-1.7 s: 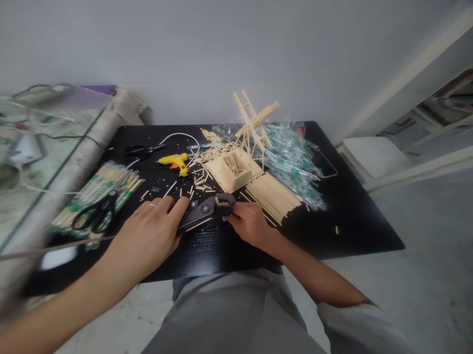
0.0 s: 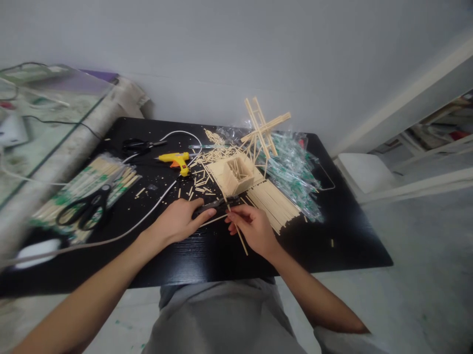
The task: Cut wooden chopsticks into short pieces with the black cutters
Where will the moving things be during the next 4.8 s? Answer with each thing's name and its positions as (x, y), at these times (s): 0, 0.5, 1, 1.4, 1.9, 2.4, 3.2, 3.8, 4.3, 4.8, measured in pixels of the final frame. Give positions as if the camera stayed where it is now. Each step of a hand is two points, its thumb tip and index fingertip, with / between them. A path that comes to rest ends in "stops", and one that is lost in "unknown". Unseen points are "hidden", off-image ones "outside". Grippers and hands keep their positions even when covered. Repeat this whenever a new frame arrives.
black cutters: (214, 206) (218, 209) (213, 211) (199, 189) (203, 194) (193, 185) (210, 203) (216, 211) stops
wooden chopstick: (237, 228) (235, 237) (237, 244) (241, 247) (240, 252) (233, 247) (235, 239) stops
left hand: (214, 210)/(200, 217) (213, 212)/(199, 221) (213, 212)/(196, 221) (208, 200)/(201, 209) (215, 211)/(214, 213) (197, 193)/(195, 195) (198, 210)/(202, 201) (197, 217)/(204, 205) stops
right hand: (226, 213)/(225, 214) (228, 220)/(228, 198) (228, 225)/(225, 204) (230, 225)/(224, 206) (223, 232)/(217, 217) (227, 227)/(227, 215) (227, 217)/(227, 213) (228, 217)/(229, 215) stops

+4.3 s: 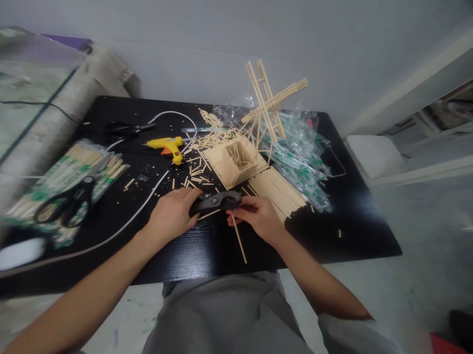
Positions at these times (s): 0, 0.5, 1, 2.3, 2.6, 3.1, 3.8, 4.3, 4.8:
black cutters: (215, 203) (215, 202) (215, 203) (215, 204) (215, 204) (215, 204) (205, 190) (207, 192) (209, 193)
wooden chopstick: (238, 234) (239, 234) (238, 233) (239, 232) (240, 233) (240, 232) (257, 218) stops
left hand: (193, 210)/(201, 198) (193, 209)/(200, 199) (193, 209)/(199, 201) (193, 210)/(201, 198) (194, 209)/(200, 199) (194, 209)/(200, 200) (200, 198)/(196, 202) stops
right hand: (229, 211)/(230, 210) (228, 212)/(230, 210) (228, 213)/(230, 211) (229, 213)/(230, 212) (229, 213)/(230, 212) (228, 213)/(231, 212) (257, 192)/(258, 182) (246, 195)/(245, 192) (259, 200)/(258, 197)

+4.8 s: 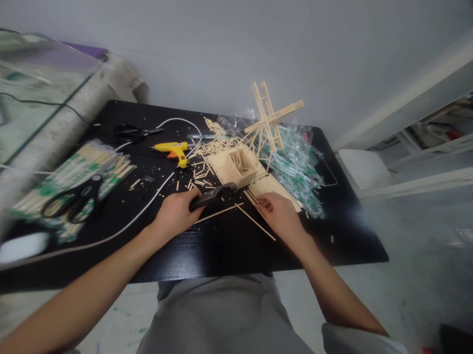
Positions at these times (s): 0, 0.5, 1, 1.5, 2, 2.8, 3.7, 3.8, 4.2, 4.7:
black cutters: (211, 196) (221, 215) (223, 218) (223, 216) (221, 220) (218, 203) stops
wooden chopstick: (256, 222) (244, 211) hidden hidden hidden hidden hidden hidden hidden hidden
wooden chopstick: (215, 214) (215, 214) (215, 214) (225, 204) (225, 217) (249, 233) (241, 213) stops
left hand: (203, 202)/(200, 204) (208, 219)/(207, 213) (199, 220)/(207, 212) (198, 218)/(208, 209) (206, 220)/(215, 215) (201, 210)/(206, 200) (204, 211)/(210, 202) (204, 212)/(210, 202) (205, 212)/(210, 206) (204, 213)/(212, 202)
right hand: (258, 205)/(257, 202) (249, 214)/(244, 211) (253, 210)/(247, 207) (245, 207)/(243, 197) (248, 194)/(246, 195) (234, 205)/(235, 210) (234, 201)/(233, 211) stops

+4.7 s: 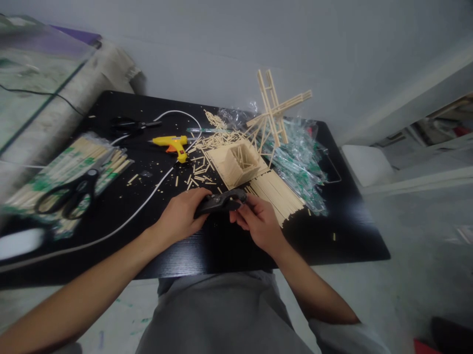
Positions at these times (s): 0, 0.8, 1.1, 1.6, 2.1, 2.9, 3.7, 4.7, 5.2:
wooden chopstick: (242, 212) (242, 211) (242, 211) (242, 211) (239, 210) (238, 209) (240, 214) (249, 231) (249, 230)
left hand: (203, 209)/(212, 198) (205, 209)/(212, 201) (205, 209)/(212, 201) (202, 210)/(204, 210) (201, 207)/(206, 204) (199, 211)/(201, 211) (200, 210)/(208, 207) (204, 210)/(213, 203) (203, 210)/(202, 213)

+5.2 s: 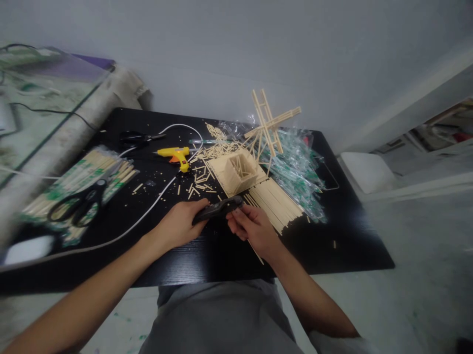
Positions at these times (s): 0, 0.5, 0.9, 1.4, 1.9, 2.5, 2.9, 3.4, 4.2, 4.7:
black cutters: (217, 209) (216, 208) (215, 208) (215, 209) (215, 208) (213, 199) (217, 203) (219, 204) (217, 207) (220, 209)
wooden chopstick: (248, 237) (248, 241) (247, 243) (245, 244) (245, 240) (242, 227) (247, 229) (245, 242) (248, 242) (243, 224)
left hand: (204, 218)/(203, 221) (206, 216)/(202, 221) (206, 216)/(203, 222) (205, 217)/(202, 223) (207, 215)/(202, 224) (201, 208)/(203, 201) (199, 211)/(204, 198) (199, 213)/(202, 204) (202, 214)/(204, 208) (207, 216)/(210, 212)
right hand: (232, 208)/(227, 220) (232, 208)/(227, 216) (230, 209)/(227, 216) (229, 209)/(227, 217) (228, 211)/(228, 218) (229, 211)/(231, 214) (234, 206)/(231, 207) (232, 207)/(229, 219) (232, 208)/(230, 218) (234, 208)/(233, 221)

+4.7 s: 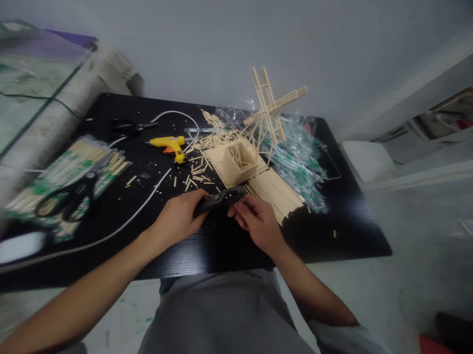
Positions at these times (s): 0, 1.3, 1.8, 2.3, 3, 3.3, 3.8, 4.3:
left hand: (205, 208)/(208, 204) (201, 210)/(204, 208) (200, 212)/(201, 213) (200, 212)/(202, 212) (203, 211)/(210, 205) (202, 212)/(208, 207) (200, 212)/(202, 213) (200, 214)/(201, 213)

